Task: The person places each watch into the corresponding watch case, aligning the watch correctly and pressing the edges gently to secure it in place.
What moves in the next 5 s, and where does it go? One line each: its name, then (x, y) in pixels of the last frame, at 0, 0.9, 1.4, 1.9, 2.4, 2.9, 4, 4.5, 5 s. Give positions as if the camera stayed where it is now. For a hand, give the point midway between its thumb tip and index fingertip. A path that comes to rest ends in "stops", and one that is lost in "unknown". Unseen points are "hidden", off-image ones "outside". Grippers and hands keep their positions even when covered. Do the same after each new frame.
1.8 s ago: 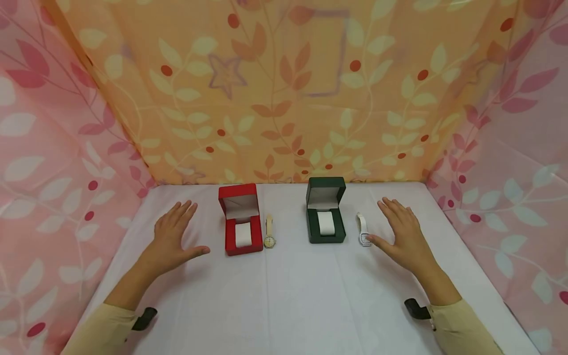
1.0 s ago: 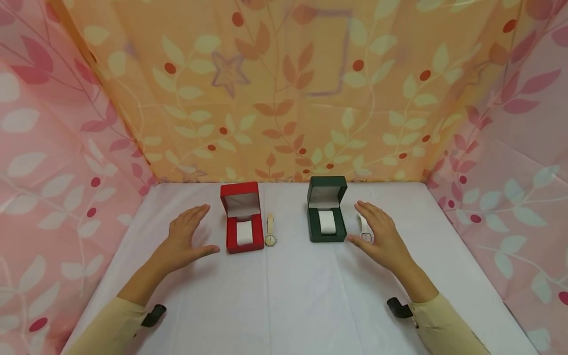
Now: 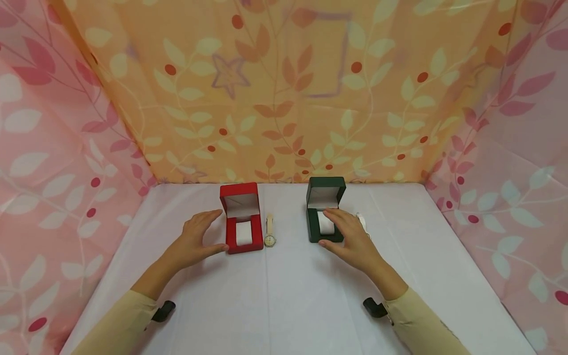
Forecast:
left hand: (223, 231) (232, 231) (233, 230) (235, 231) (236, 231) (238, 232) stops
right hand: (321, 229) (301, 228) (292, 228) (284, 229) (276, 233) (273, 236) (269, 240) stops

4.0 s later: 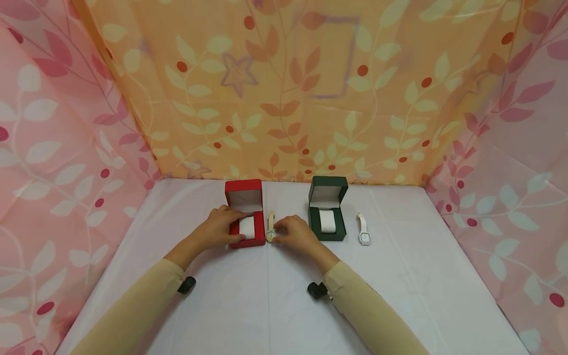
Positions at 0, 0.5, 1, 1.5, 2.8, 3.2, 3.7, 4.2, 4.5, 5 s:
cream-strap watch with round dial: (271, 234) (270, 233) (270, 233) (272, 231) (279, 228) (283, 227) (289, 230) (291, 235) (290, 237) (287, 240)
white watch cushion: (247, 228) (247, 228) (246, 227) (246, 225) (247, 224) (252, 226) (259, 231) (268, 236) (273, 240) (275, 243)
left hand: (245, 228) (244, 229) (244, 229) (244, 227) (244, 225) (249, 226) (258, 234) (264, 238) (269, 243) (273, 246)
right hand: (271, 237) (270, 237) (270, 235) (272, 233) (280, 229) (283, 228) (289, 231) (291, 234) (290, 237) (288, 240)

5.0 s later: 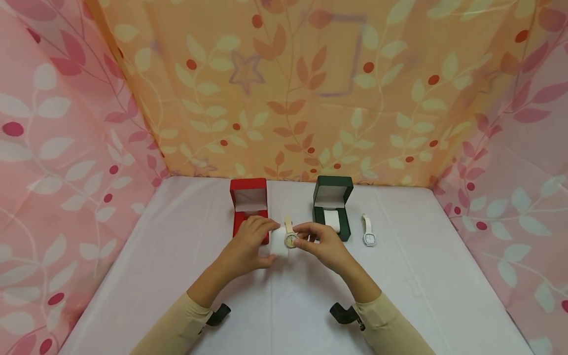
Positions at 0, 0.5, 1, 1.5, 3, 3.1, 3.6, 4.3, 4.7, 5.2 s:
cream-strap watch with round dial: (290, 239) (289, 239) (286, 234) (284, 230) (284, 228) (284, 228) (285, 226) (288, 232) stops
white watch cushion: (279, 242) (279, 241) (278, 237) (275, 234) (275, 230) (275, 230) (277, 228) (281, 233) stops
left hand: (276, 244) (277, 244) (275, 240) (273, 237) (272, 232) (272, 231) (274, 229) (278, 234) stops

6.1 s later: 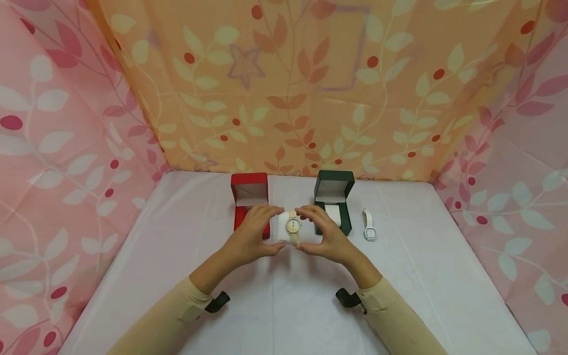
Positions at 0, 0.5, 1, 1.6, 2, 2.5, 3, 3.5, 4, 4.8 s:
cream-strap watch with round dial: (293, 227) (295, 225) (295, 225) (292, 226) (293, 225) (292, 225) (292, 224) (290, 223) (285, 221) (275, 217)
white watch cushion: (287, 227) (289, 226) (289, 226) (289, 226) (289, 226) (289, 225) (289, 225) (288, 224) (283, 221) (274, 218)
left hand: (283, 230) (285, 228) (285, 228) (285, 229) (286, 228) (286, 227) (286, 227) (285, 226) (278, 223) (268, 220)
right hand: (295, 230) (296, 229) (297, 229) (295, 228) (294, 228) (293, 227) (293, 227) (292, 226) (289, 223) (279, 219)

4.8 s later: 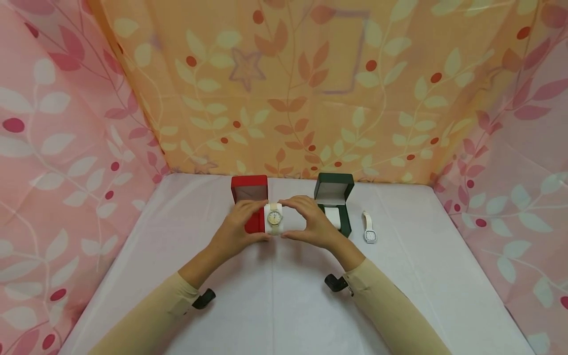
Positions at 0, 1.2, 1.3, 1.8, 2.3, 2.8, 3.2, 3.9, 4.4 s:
cream-strap watch with round dial: (275, 219) (255, 211) (254, 211) (252, 209) (251, 209) (251, 211) stops
white watch cushion: (273, 220) (254, 212) (253, 212) (251, 210) (250, 210) (250, 212) (249, 215) stops
left hand: (268, 221) (247, 215) (246, 215) (244, 213) (244, 213) (244, 214) stops
right hand: (279, 220) (259, 212) (259, 212) (257, 210) (256, 209) (255, 211) stops

